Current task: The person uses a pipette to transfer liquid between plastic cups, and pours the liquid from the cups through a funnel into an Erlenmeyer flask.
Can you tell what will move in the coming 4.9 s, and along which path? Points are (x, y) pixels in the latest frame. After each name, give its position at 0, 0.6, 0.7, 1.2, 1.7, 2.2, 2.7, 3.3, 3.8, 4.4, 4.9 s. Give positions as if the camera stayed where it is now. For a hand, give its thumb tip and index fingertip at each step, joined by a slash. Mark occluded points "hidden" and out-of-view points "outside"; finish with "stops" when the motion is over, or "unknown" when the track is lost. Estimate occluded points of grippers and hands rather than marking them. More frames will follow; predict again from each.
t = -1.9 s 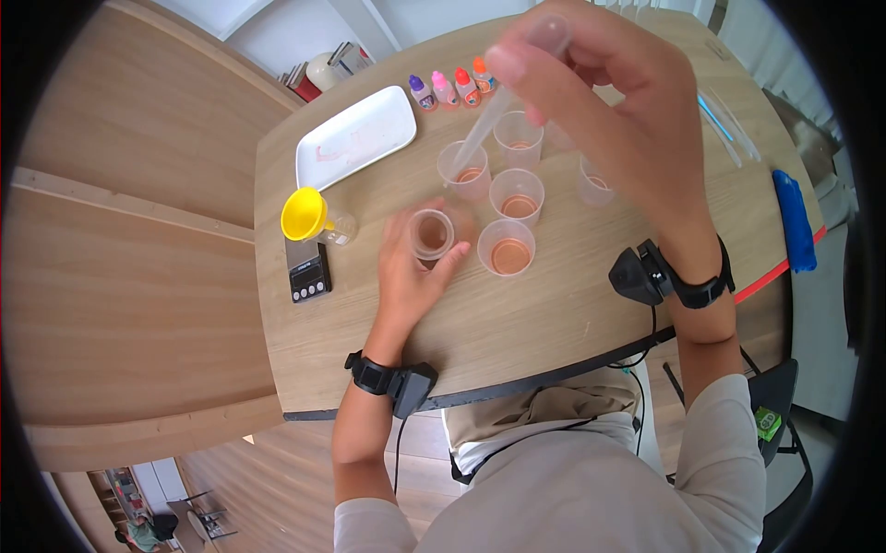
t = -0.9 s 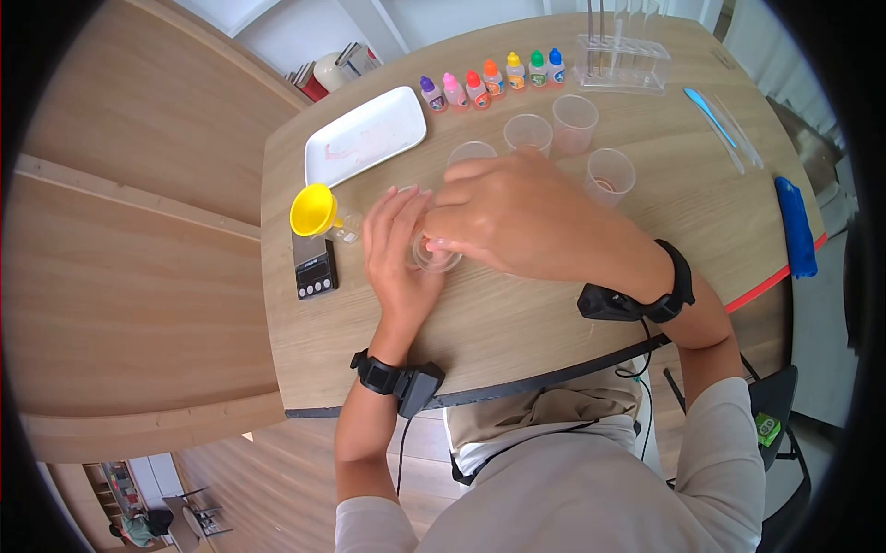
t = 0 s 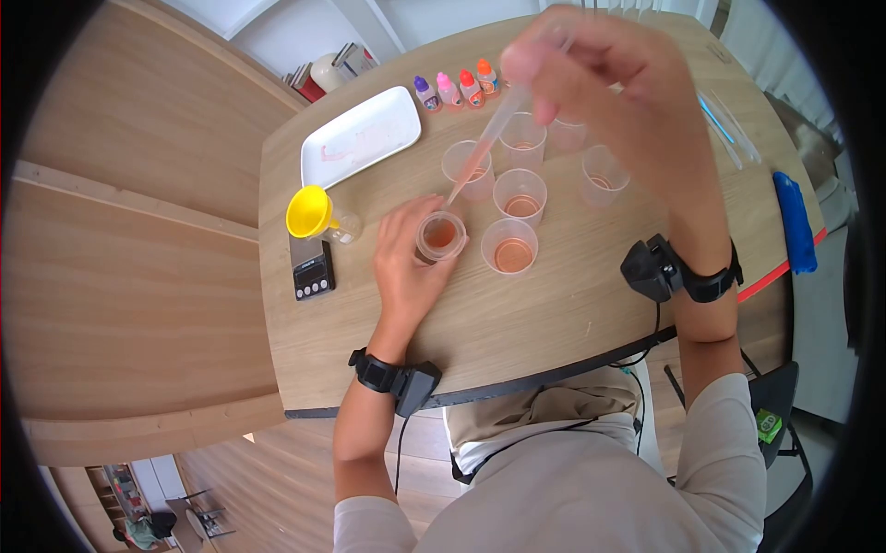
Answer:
clear plastic pipette: (504, 116) (534, 103) (531, 107) (528, 109) (515, 113) (507, 114) (479, 131) (422, 221) stops
right hand: (504, 75)/(517, 88) (530, 62)/(552, 72) (526, 64)/(548, 71) (515, 69)/(553, 87) (500, 78)/(533, 85) (496, 79)/(525, 88) (478, 120)/(492, 112) (438, 201)/(427, 150) (445, 177)/(443, 150) (619, 36)/(607, 10) (662, 80)/(653, 79)

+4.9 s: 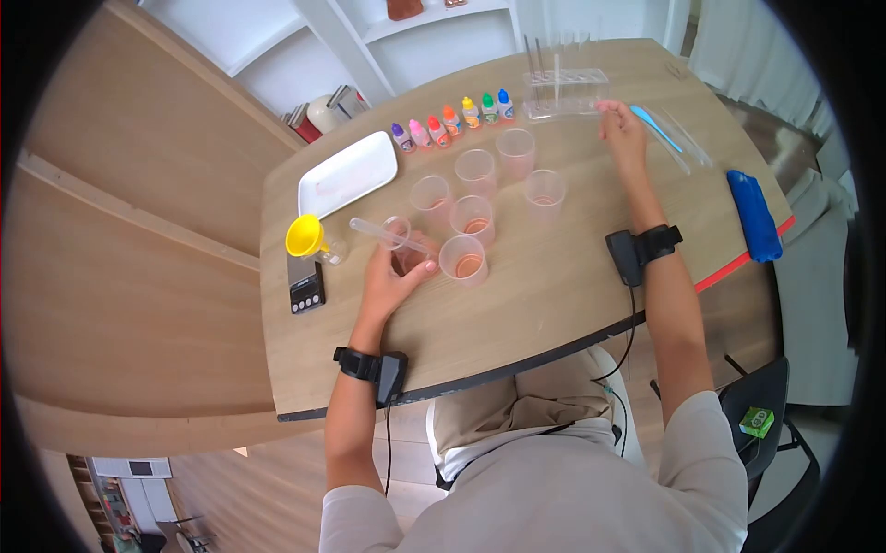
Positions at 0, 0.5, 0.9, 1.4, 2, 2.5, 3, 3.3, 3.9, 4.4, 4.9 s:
clear plastic pipette: (392, 238) (392, 238) (392, 238) (392, 238) (392, 238) (392, 238) (392, 238) (392, 238) (411, 169) (430, 120) (432, 111)
clear Erlenmeyer flask with orange liquid: (406, 246) (406, 246) (406, 246) (406, 246) (406, 246) (406, 246) (406, 246) (405, 249) (393, 137) (405, 127) (411, 132)
left hand: (433, 265)/(405, 223) (430, 274)/(408, 232) (430, 272)/(405, 225) (433, 275)/(405, 218) (436, 277)/(408, 218) (437, 284)/(410, 225) (436, 281)/(413, 223) (435, 281)/(419, 242) (409, 176)/(389, 125) (419, 150)/(408, 105) (422, 156)/(408, 108)
right hand: (600, 106)/(594, 106) (595, 121)/(588, 123) (595, 127)/(589, 129) (594, 133)/(589, 137) (596, 133)/(590, 136) (596, 128)/(589, 132) (595, 134)/(587, 136) (607, 123)/(599, 122) (412, 180)/(384, 83) (431, 132)/(433, 116) (432, 119)/(442, 112)

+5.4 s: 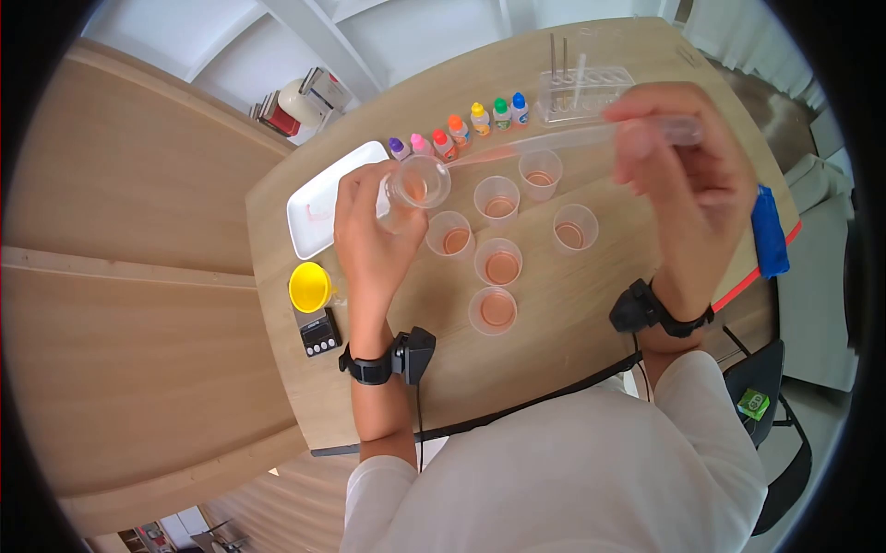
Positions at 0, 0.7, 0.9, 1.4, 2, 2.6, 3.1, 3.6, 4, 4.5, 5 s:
clear plastic pipette: (570, 138) (514, 158) (514, 163) (527, 248) (451, 206) (627, 113) (569, 122) (606, 98) (473, 234) (451, 204) (605, 200)
clear Erlenmeyer flask with orange liquid: (411, 191) (388, 196) (388, 198) (398, 200) (414, 199) (409, 187) (407, 188) (414, 194) (420, 201) (424, 205) (392, 187)
left hand: (414, 205)/(398, 168) (404, 206)/(379, 169) (406, 203)/(379, 163) (407, 200)/(392, 155) (428, 206)/(413, 158) (417, 199)/(396, 164) (420, 205)/(394, 164) (423, 197)/(396, 155) (422, 201)/(401, 153) (428, 203)/(412, 153) (404, 196)/(378, 155)
right hand: (606, 131)/(599, 122) (514, 136)/(535, 141) (511, 141)/(531, 144) (564, 263)/(568, 234) (453, 224)/(466, 203) (654, 96)/(649, 90) (565, 97)/(589, 107) (612, 95)/(621, 97) (496, 282)/(515, 255) (467, 229)/(483, 207) (642, 182)/(657, 167)

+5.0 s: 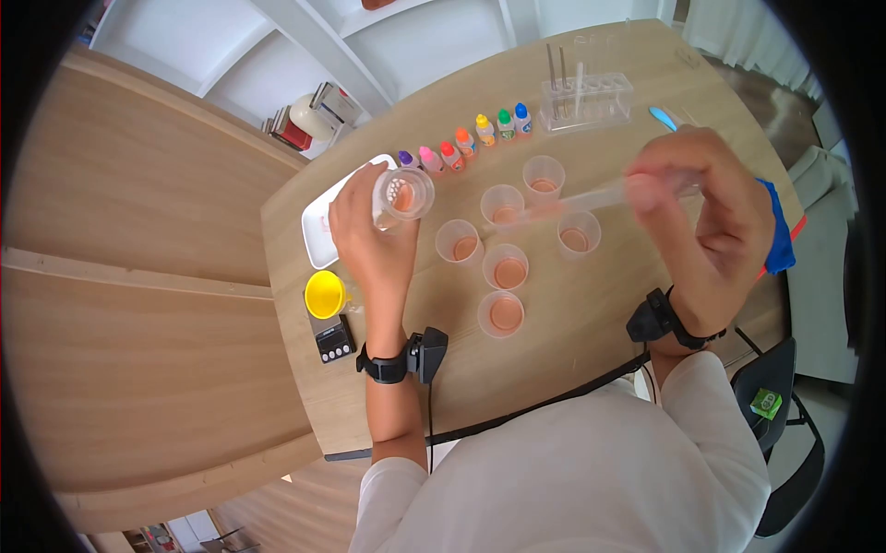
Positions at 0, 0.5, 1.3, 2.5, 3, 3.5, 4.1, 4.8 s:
clear plastic pipette: (588, 200) (533, 224) (506, 270) (510, 151) (491, 194) (469, 221) (570, 188) (517, 219)
clear Erlenmeyer flask with orange liquid: (400, 198) (393, 201) (416, 213) (413, 202) (358, 200) (368, 203) (365, 209) (371, 210)
left hand: (413, 206)/(387, 168) (412, 204)/(380, 170) (428, 209)/(400, 167) (422, 211)/(393, 171) (383, 213)/(346, 180) (390, 213)/(353, 174) (394, 215)/(351, 175) (399, 216)/(355, 176)
right hand: (622, 180)/(635, 166) (520, 223)/(541, 215) (544, 303)/(561, 282) (530, 146)/(534, 133) (495, 181)/(509, 171) (464, 212)/(481, 202) (576, 165)/(588, 161) (522, 226)/(528, 221)

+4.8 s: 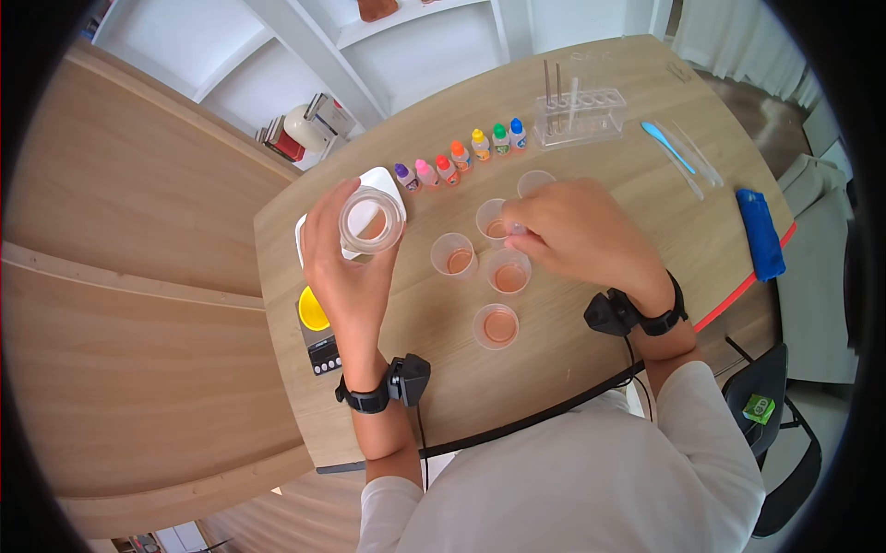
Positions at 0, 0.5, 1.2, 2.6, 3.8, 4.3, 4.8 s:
clear plastic pipette: (514, 232) (543, 220) (485, 270) (547, 205) (459, 244) (554, 210) (523, 256)
clear Erlenmeyer flask with orange liquid: (370, 221) (373, 221) hidden (392, 227) (412, 225) (400, 223) hidden
clear plastic cup with orange liquid: (508, 272) (531, 262) hidden (536, 270) stops
clear plastic cup with orange liquid: (496, 326) (496, 326) (497, 300) (490, 294) stops
right hand: (519, 239)/(525, 235) (548, 219)/(555, 212) (485, 275)/(493, 271) (563, 207)/(572, 189) (459, 264)/(471, 238) (582, 223)/(587, 199) (519, 250)/(535, 243)

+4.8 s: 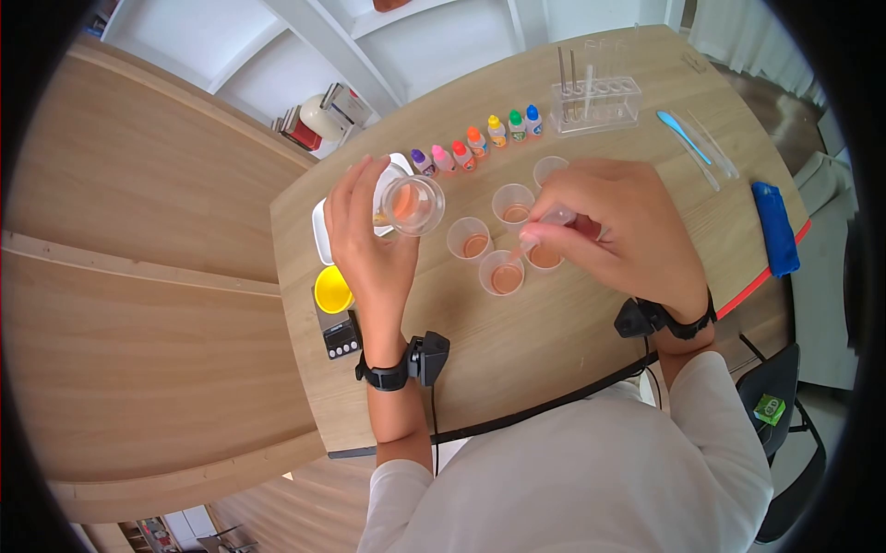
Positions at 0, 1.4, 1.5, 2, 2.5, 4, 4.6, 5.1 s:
clear plastic pipette: (537, 235) (540, 261) (540, 272) (548, 304) (545, 294) (484, 229) (461, 202) (482, 230)
clear Erlenmeyer flask with orange liquid: hidden (432, 209) (433, 209) (442, 211) stops
right hand: (533, 229)/(548, 223) (552, 256)/(558, 250) (555, 269)/(566, 263) (561, 322)/(589, 313) (550, 304)/(578, 304) (494, 237)/(485, 216) (494, 244)/(479, 213) (486, 256)/(490, 226)

